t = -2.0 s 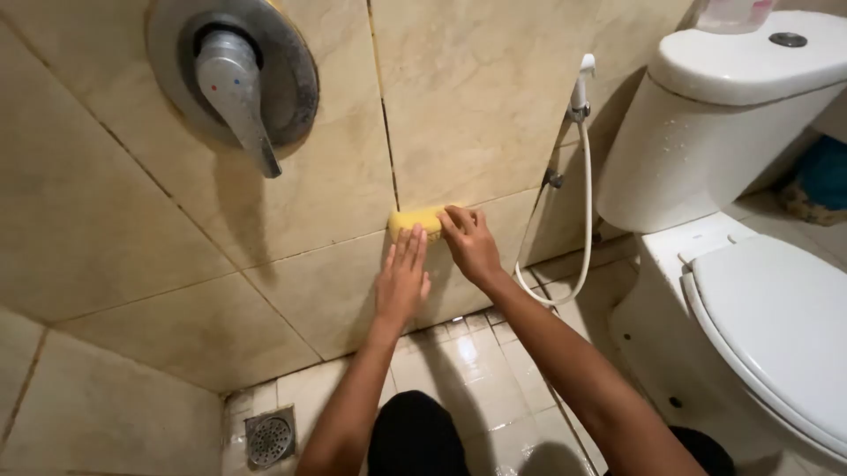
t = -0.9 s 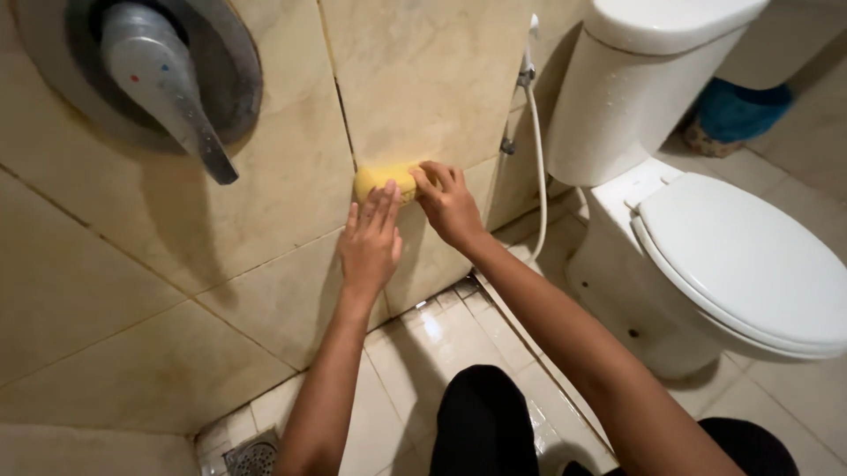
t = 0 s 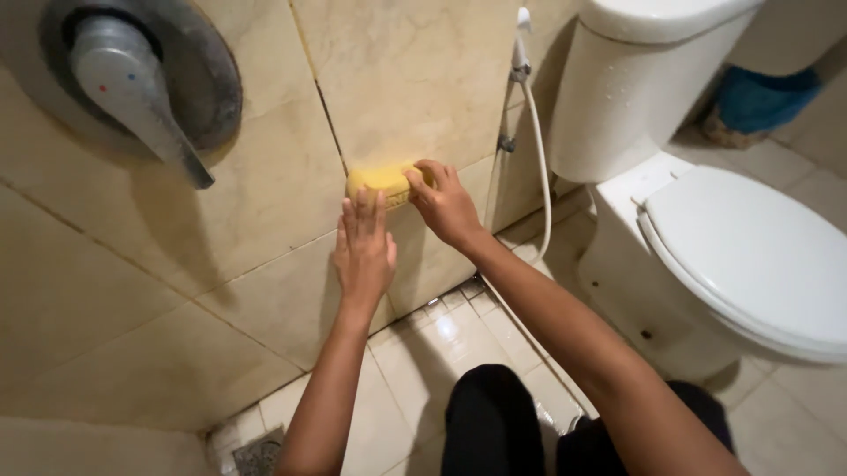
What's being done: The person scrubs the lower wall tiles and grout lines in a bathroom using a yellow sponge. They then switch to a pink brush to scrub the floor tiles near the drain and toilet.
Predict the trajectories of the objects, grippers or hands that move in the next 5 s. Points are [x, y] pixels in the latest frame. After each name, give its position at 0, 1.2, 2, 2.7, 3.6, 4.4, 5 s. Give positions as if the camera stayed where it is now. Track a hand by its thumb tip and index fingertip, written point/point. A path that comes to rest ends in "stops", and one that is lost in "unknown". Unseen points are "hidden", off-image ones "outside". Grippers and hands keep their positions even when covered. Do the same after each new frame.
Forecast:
yellow sponge: [384, 184] [469, 171] [470, 196] [430, 205] [402, 238] [408, 232] [433, 194]
left hand: [389, 237]/[379, 194] [479, 221]/[465, 178] [479, 245]/[464, 205] [443, 244]/[422, 211] [419, 282]/[392, 251] [420, 276]/[397, 245] [442, 246]/[417, 209]
right hand: [413, 196]/[403, 172] [494, 178]/[489, 157] [489, 210]/[483, 188] [450, 221]/[445, 196] [425, 244]/[413, 229] [435, 236]/[418, 223] [459, 200]/[451, 180]

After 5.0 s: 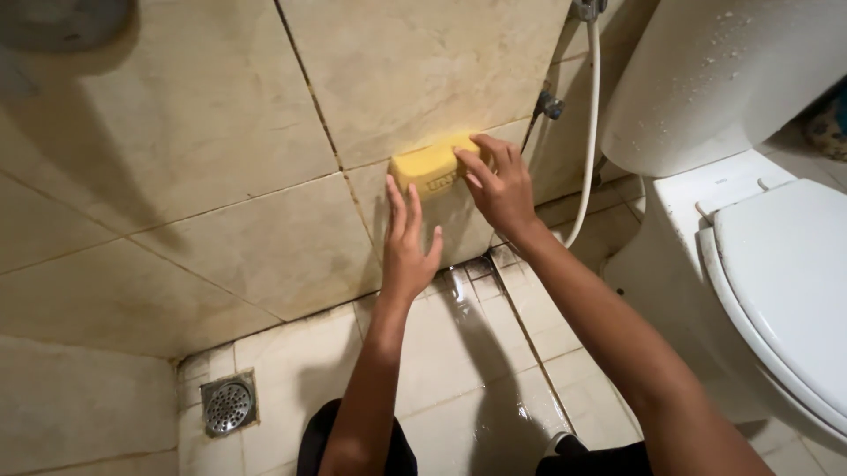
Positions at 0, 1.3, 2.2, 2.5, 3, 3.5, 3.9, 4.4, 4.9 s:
yellow sponge: [434, 164] [471, 177] [444, 166] [399, 186] [401, 207] [392, 198] [421, 223] [421, 179] [449, 221]
left hand: [438, 228]/[411, 182] [470, 241]/[450, 193] [450, 223]/[417, 181] [416, 232]/[375, 198] [417, 250]/[378, 220] [402, 238]/[369, 207] [435, 270]/[405, 235] [431, 231]/[395, 190] [460, 267]/[431, 229]
right hand: [466, 174]/[458, 150] [494, 184]/[489, 170] [468, 178]/[461, 156] [425, 200]/[414, 179] [431, 219]/[418, 201] [421, 217]/[408, 198] [449, 233]/[437, 221] [450, 194]/[439, 174] [479, 234]/[465, 220]

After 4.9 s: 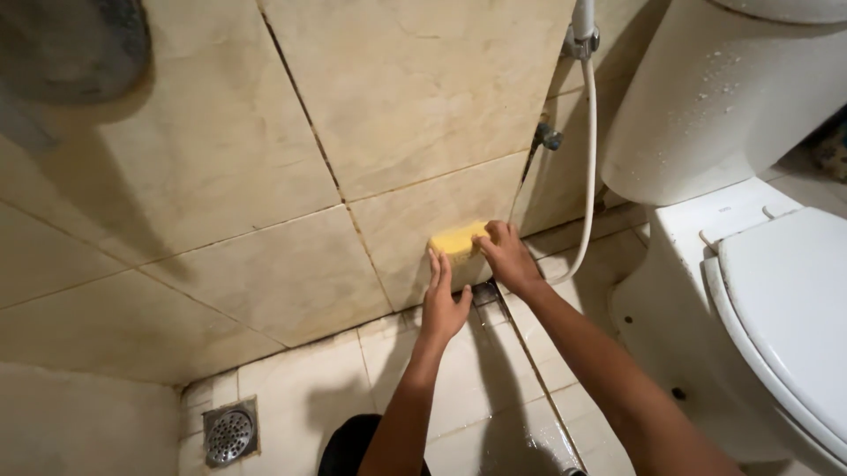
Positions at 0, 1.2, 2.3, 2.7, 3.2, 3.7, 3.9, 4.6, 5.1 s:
yellow sponge: [458, 241] [469, 224] [424, 227] [390, 207] [392, 226] [383, 228] [388, 232] [394, 230] [418, 252]
left hand: [469, 287]/[440, 249] [474, 270]/[448, 231] [438, 272]/[401, 237] [405, 256]/[363, 224] [403, 268]/[365, 233] [395, 279]/[356, 244] [400, 285]/[360, 249] [400, 281]/[361, 245] [427, 292]/[394, 261]
right hand: [488, 254]/[474, 240] [492, 234]/[483, 221] [452, 239]/[440, 222] [425, 222]/[409, 202] [422, 236]/[406, 219] [419, 240]/[390, 226] [423, 245]/[397, 232] [430, 242]/[406, 225] [456, 262]/[429, 247]

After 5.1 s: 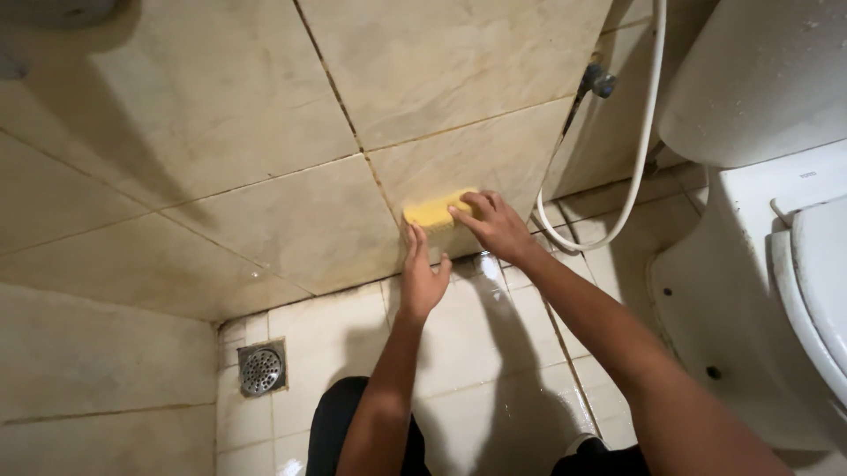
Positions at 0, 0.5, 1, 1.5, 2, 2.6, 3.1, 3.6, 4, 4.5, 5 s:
yellow sponge: [438, 212] [481, 214] [491, 170] [451, 192] [392, 173] [356, 194] [321, 209] [370, 218] [393, 165] [435, 199] [456, 147]
left hand: [445, 254]/[413, 221] [490, 262]/[457, 226] [496, 237]/[456, 186] [460, 252]/[424, 211] [406, 222]/[355, 185] [371, 233]/[320, 205] [330, 246]/[282, 223] [390, 252]/[343, 229] [399, 214]/[352, 177] [447, 248]/[411, 210] [467, 204]/[430, 159]
right hand: [477, 224]/[449, 206] [511, 223]/[493, 208] [522, 180]/[510, 162] [489, 204]/[463, 185] [429, 184]/[409, 157] [389, 201]/[368, 182] [360, 220]/[326, 203] [409, 230]/[380, 216] [433, 177]/[407, 156] [472, 211]/[443, 196] [485, 151]/[474, 133]

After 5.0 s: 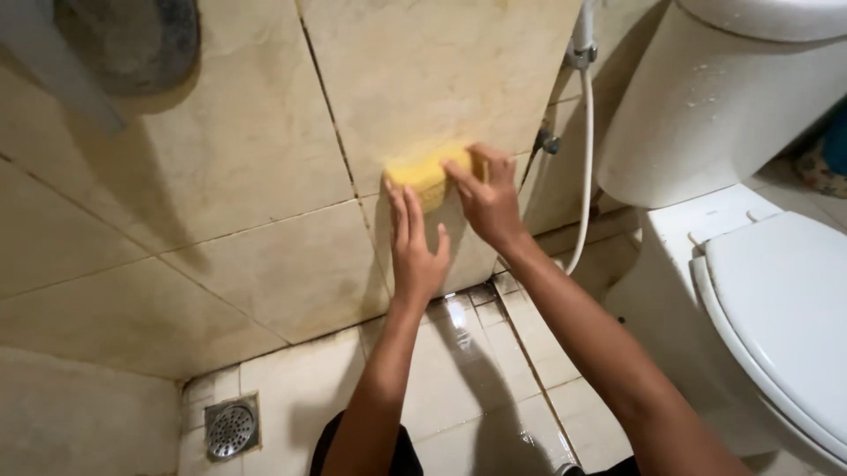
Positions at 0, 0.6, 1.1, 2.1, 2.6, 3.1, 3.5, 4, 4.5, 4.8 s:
yellow sponge: [429, 175] [495, 149] [507, 110] [401, 196] [387, 212] [369, 184] [377, 191] [372, 205] [380, 208] [385, 209]
left hand: [441, 226]/[406, 185] [487, 211]/[474, 162] [500, 176]/[483, 117] [403, 237]/[373, 206] [398, 256]/[361, 224] [384, 226]/[341, 195] [394, 235]/[350, 198] [391, 253]/[353, 209] [390, 257]/[357, 208] [385, 257]/[360, 209]
right hand: [455, 178]/[444, 162] [515, 169]/[507, 145] [532, 133]/[528, 96] [428, 212]/[409, 192] [421, 220]/[400, 204] [404, 193]/[381, 175] [414, 205]/[389, 185] [405, 220]/[383, 200] [404, 236]/[382, 203] [407, 231]/[388, 207]

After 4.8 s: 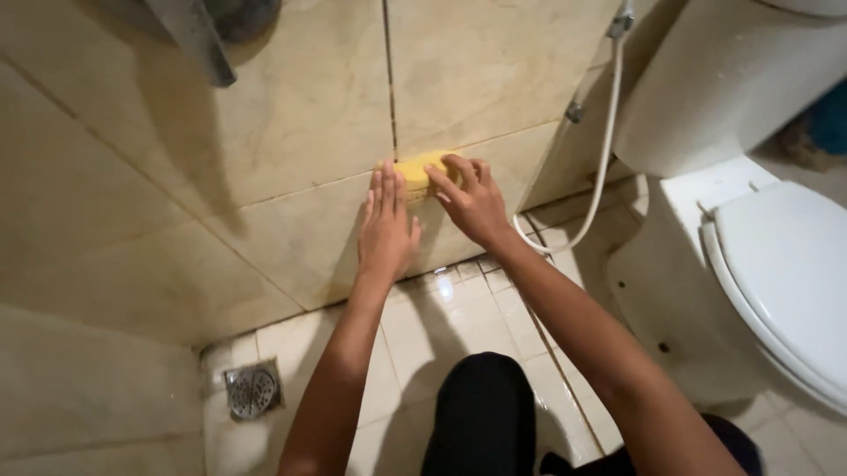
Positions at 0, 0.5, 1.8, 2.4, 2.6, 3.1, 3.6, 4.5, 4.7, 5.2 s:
yellow sponge: [421, 172] [431, 182] [374, 204] [377, 250] [371, 238] [358, 230] [310, 206] [393, 210] [429, 168] [510, 169]
left hand: [417, 219]/[396, 171] [420, 235]/[403, 181] [386, 252]/[358, 211] [395, 290]/[360, 258] [397, 282]/[357, 246] [380, 265]/[344, 230] [331, 241]/[285, 210] [412, 258]/[376, 218] [443, 222]/[414, 174] [509, 220]/[498, 172]
right hand: [440, 194]/[427, 168] [449, 190]/[436, 177] [400, 219]/[388, 198] [403, 256]/[382, 246] [393, 241]/[381, 232] [387, 234]/[371, 234] [343, 214]/[322, 201] [421, 222]/[400, 211] [455, 177]/[441, 166] [525, 182]/[516, 166]

